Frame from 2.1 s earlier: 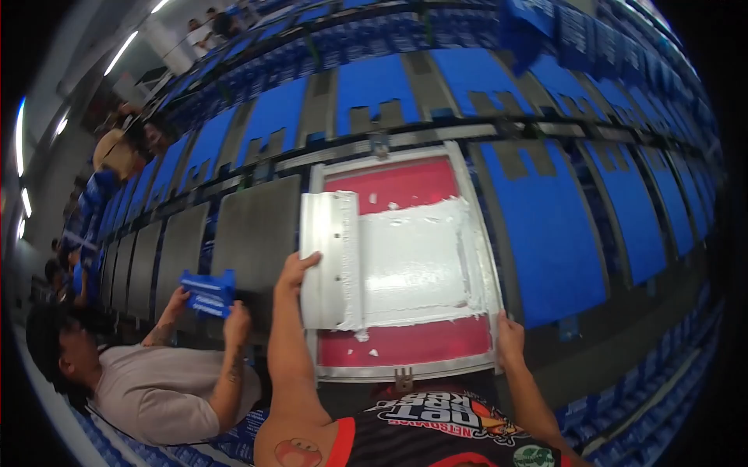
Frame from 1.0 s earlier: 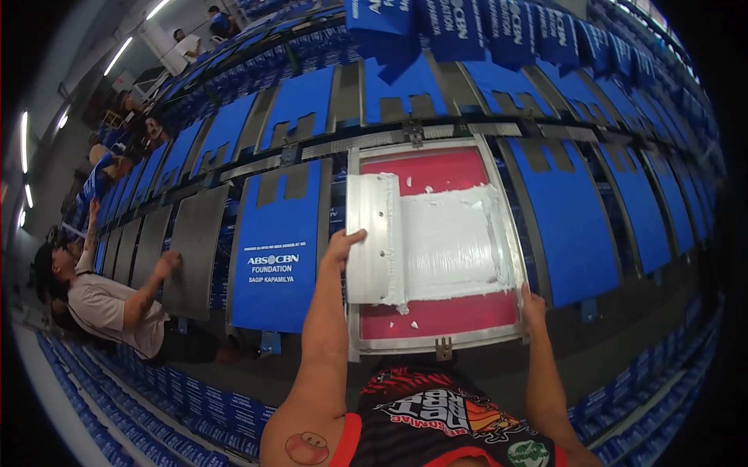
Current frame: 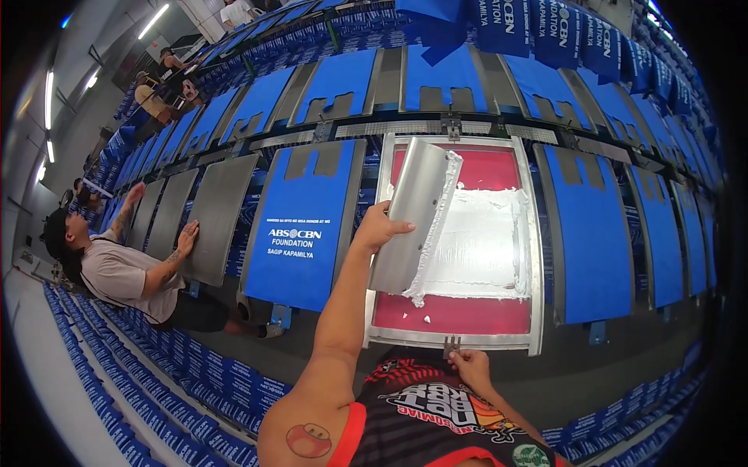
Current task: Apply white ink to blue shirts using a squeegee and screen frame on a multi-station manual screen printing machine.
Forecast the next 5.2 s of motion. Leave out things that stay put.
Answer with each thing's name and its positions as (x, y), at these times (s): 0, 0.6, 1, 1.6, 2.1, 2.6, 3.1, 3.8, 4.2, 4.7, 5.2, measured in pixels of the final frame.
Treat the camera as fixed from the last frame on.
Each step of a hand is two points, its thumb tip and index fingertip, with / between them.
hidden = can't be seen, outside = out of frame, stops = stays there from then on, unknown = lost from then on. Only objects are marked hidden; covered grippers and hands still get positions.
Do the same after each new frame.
metal squeegee: (413, 217) (444, 230) (436, 288) (438, 214) (447, 215) (453, 201) (448, 174) (443, 206) (443, 282) (447, 264) (440, 298)
aluminum screen frame with red mesh: (456, 242) (455, 249) (444, 244) (444, 244) (444, 244) (444, 244) (442, 251) (448, 250) (447, 244) stops
left hand: (414, 228)/(406, 210) (431, 253)/(431, 229) (434, 294)/(448, 280) (390, 216)/(386, 211) (398, 221)/(395, 213) (404, 206)/(403, 194) (443, 187)/(441, 167) (434, 213)/(436, 200) (427, 286)/(437, 276) (431, 263)/(439, 256) (384, 302)/(387, 297)
right hand: (453, 354)/(452, 359) (459, 357)/(467, 360) (496, 304)/(502, 263) (487, 221)/(493, 215) (500, 222)/(499, 217) (504, 209)/(502, 199) (436, 365)/(434, 370) (438, 358)/(434, 362) (434, 358)/(431, 360) (434, 361)/(431, 364) (496, 300)/(497, 296)

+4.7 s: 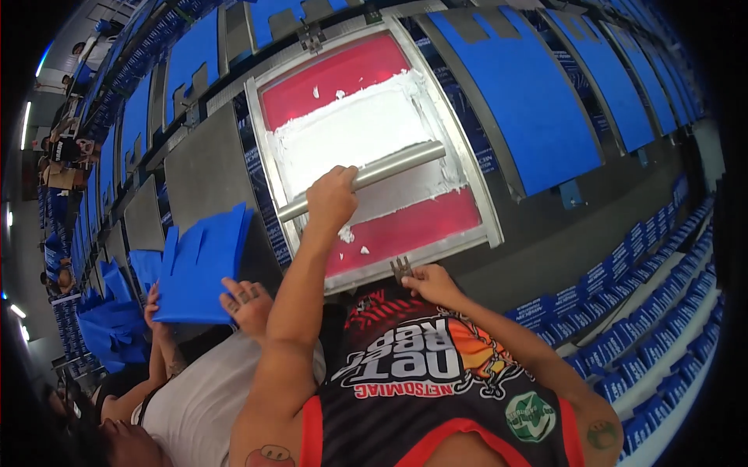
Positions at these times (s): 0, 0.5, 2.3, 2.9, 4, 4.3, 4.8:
metal squeegee: (365, 181) (375, 219) (324, 92) (322, 102) (371, 214) (315, 156) (273, 176)
aluminum screen frame with red mesh: (366, 152) (356, 154) (356, 162) (360, 167) (361, 156) (361, 163) (364, 157)
left hand: (348, 188)/(353, 177) (323, 249)/(323, 244) (324, 104)/(318, 88) (323, 111)/(317, 93) (362, 223)/(365, 210) (314, 157)/(297, 152) (253, 176)/(256, 176)
right hand: (404, 282)/(405, 284) (438, 194)/(438, 190) (399, 281)/(404, 287) (403, 287)/(399, 289) (395, 282)/(395, 285) (398, 280)/(399, 284) (478, 183)/(474, 197)

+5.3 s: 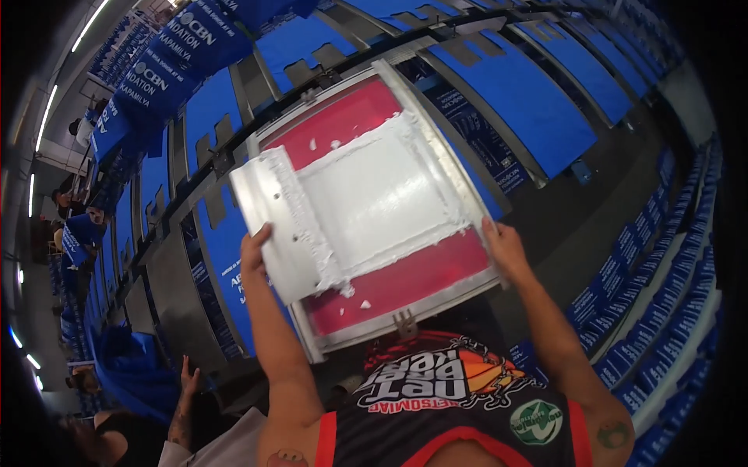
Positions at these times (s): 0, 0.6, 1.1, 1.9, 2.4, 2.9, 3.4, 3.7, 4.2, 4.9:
metal squeegee: (282, 224) (318, 202) (365, 146) (423, 221) (423, 227) (376, 158) (394, 177) (389, 169) (358, 136) (364, 126)
aluminum screen frame with red mesh: (368, 208) (400, 180) (402, 179) (401, 182) (389, 179) (389, 179) (389, 179) (389, 179) (389, 179) (415, 187)
left hand: (266, 225)/(269, 222) (305, 197)/(306, 198) (358, 153)/(349, 139) (411, 231)/(418, 212) (387, 261)/(381, 250) (337, 193)/(330, 187) (346, 218)/(341, 210) (341, 204)/(337, 200) (361, 140)/(352, 127) (359, 135)/(349, 122)
right hand: (482, 220)/(481, 230) (503, 178)/(503, 191) (473, 281)/(475, 284) (462, 286)/(463, 283) (479, 197)/(474, 189) (437, 140)/(431, 134) (453, 158)/(444, 152) (441, 143)/(437, 140) (449, 216)/(462, 214) (463, 288)/(459, 292)

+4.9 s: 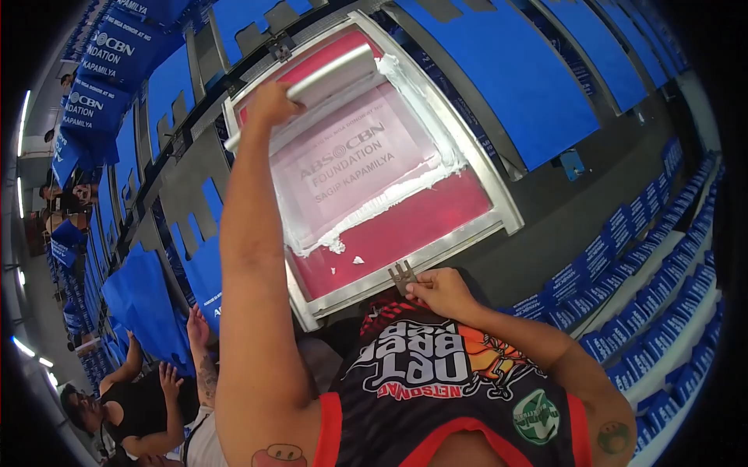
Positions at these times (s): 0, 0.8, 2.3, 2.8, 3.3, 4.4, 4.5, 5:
metal squeegee: (307, 98) (317, 132) (420, 78) (433, 76) (467, 37) (538, 135) (515, 99) (525, 107)
aluminum screen frame with red mesh: (360, 170) (351, 163) (496, 89) (491, 81) stops
left hand: (301, 110)/(290, 95) (313, 149)/(309, 132) (412, 73)/(405, 78) (426, 74)/(417, 78) (481, 56)/(452, 45) (495, 155)/(492, 151) (470, 119)/(469, 118) (482, 138)/(481, 133)
right hand: (408, 288)/(407, 288) (405, 282)/(405, 281) (593, 106)/(585, 120) (584, 97)/(579, 107) (561, 185)/(560, 193) (568, 104)/(568, 106) (547, 76)/(547, 79) (563, 87)/(563, 89)

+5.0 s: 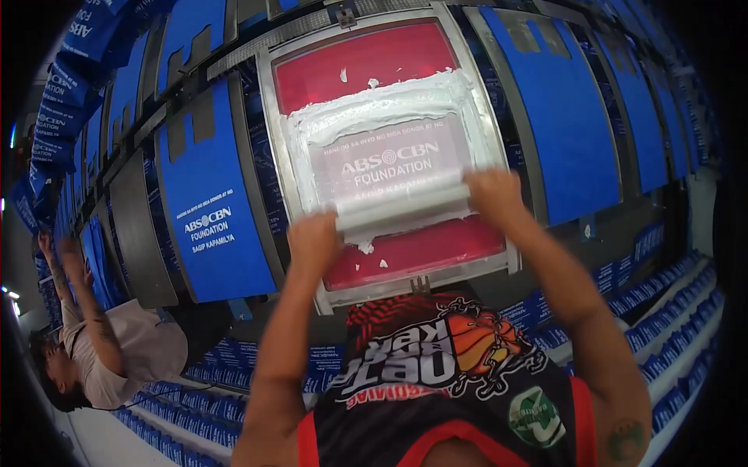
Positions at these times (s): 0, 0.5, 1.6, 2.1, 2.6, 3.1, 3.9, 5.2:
metal squeegee: (401, 208) (409, 229) (382, 97) (395, 207) (369, 105) (371, 75) (372, 87) (347, 145)
left hand: (336, 232)/(335, 228) (337, 243)/(337, 236) (322, 125)/(310, 107) (326, 226)/(325, 213) (307, 137)/(304, 123) (362, 86)/(358, 66) (365, 97)/(363, 78) (349, 152)/(330, 135)
right hand: (476, 188)/(474, 190) (476, 206)/(474, 204) (449, 103)/(448, 81) (476, 186)/(475, 182) (448, 98)/(445, 90) (434, 290)/(444, 294) (420, 297)/(416, 296) (446, 280)/(452, 283)

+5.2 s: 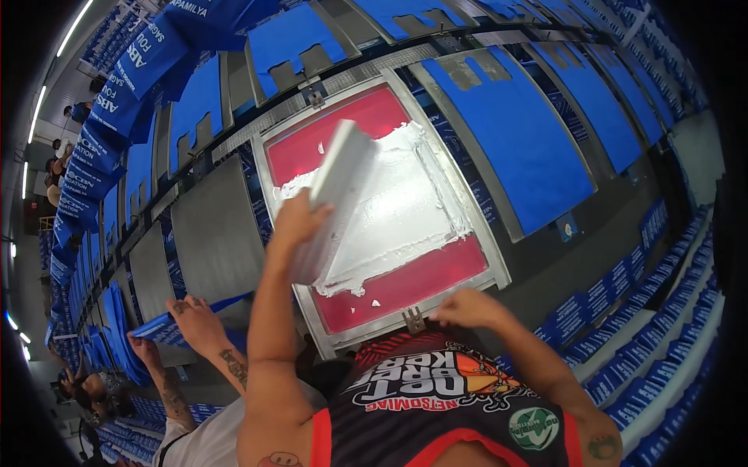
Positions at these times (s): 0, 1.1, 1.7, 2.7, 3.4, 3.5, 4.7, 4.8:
metal squeegee: (331, 202) (449, 148) (460, 142) (541, 184) (502, 126) (522, 162) (489, 101) (489, 90)
aluminum screen frame with red mesh: (374, 212) (527, 154) (526, 143) (535, 143) (522, 141) stops
left hand: (333, 207)/(316, 196) (445, 143)/(435, 146) (459, 137)/(446, 136) (534, 195)/(536, 178) (466, 145)/(456, 138) (479, 186)/(474, 177) (490, 108)/(478, 95) (489, 99)/(477, 86)
right hand: (437, 306)/(446, 310) (592, 177)/(585, 189) (588, 170)/(586, 173) (570, 233)/(567, 233) (539, 116)/(538, 115) (559, 146)/(555, 146) (558, 167)/(558, 166) (566, 230)/(564, 238)

